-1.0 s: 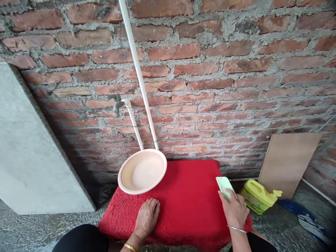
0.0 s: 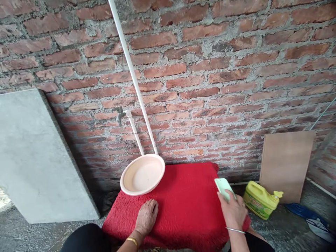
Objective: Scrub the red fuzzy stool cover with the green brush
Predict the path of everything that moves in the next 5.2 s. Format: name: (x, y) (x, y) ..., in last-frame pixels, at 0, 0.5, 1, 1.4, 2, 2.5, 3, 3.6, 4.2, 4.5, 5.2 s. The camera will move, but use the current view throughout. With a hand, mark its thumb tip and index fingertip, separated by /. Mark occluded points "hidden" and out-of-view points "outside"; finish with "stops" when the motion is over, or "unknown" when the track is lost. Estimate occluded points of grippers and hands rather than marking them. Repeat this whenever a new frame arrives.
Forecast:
light green scrub brush: (225, 189) (197, 189) (189, 190) (205, 189) (177, 201) (211, 188) (196, 189) (183, 205) (210, 187) (175, 197) (174, 195)
right hand: (220, 193)/(224, 191) (198, 199)/(199, 194) (189, 200)/(190, 196) (205, 198)/(207, 194) (182, 209)/(180, 204) (208, 193)/(212, 192) (196, 196)/(199, 192) (188, 211)/(185, 204) (207, 192)/(210, 191) (179, 204)/(178, 199) (176, 201)/(176, 196)

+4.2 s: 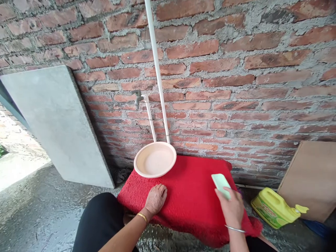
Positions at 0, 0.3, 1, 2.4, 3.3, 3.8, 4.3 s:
light green scrub brush: (222, 185) (184, 187) (182, 185) hidden (232, 165) (183, 165) (243, 178)
right hand: (218, 190)/(221, 189) (187, 194)/(186, 190) (184, 191)/(185, 187) unknown

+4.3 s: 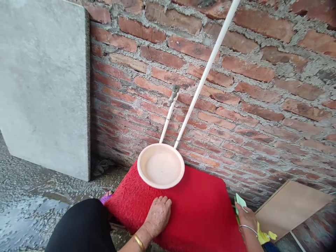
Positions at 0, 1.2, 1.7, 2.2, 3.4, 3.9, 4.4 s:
light green scrub brush: (241, 203) (237, 204) (190, 197) hidden (188, 222) (242, 244) (184, 218)
left hand: (164, 207)/(169, 205) (165, 205)/(168, 206) (165, 204)/(168, 206) (166, 205)/(168, 206) (161, 198)/(165, 198) (159, 196)/(163, 196) (147, 193)/(149, 190)
right hand: (238, 198)/(238, 203) (237, 206)/(235, 209) (191, 206)/(191, 201) unknown

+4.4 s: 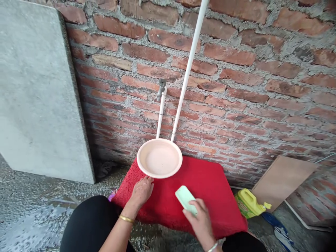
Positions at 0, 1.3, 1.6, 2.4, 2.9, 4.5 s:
light green scrub brush: (186, 200) (183, 205) (244, 217) (178, 186) (248, 207) (207, 178)
right hand: (187, 209)/(188, 205) (185, 216)/(186, 210) (240, 223)/(240, 220) (181, 195)/(181, 191) (243, 207)/(246, 210) (205, 180)/(208, 181)

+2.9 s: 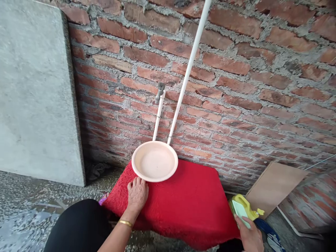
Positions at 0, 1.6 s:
light green scrub brush: (242, 213) (202, 182)
right hand: (237, 213)/(239, 216) (200, 184)/(203, 186)

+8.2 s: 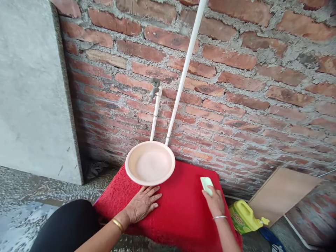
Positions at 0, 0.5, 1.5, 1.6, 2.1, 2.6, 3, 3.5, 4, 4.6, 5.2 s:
light green scrub brush: (207, 186) (180, 191) (178, 181) (188, 182) (211, 190) (210, 186) (195, 192) (223, 207) (180, 206) (217, 219) hidden
right hand: (205, 190)/(207, 187) (179, 198)/(179, 193) (176, 188)/(176, 182) (185, 187)/(187, 183) (208, 193)/(210, 191) (208, 190)/(209, 187) (192, 199)/(193, 196) (220, 210)/(222, 208) (178, 215)/(179, 208) (213, 227)/(215, 222) unknown

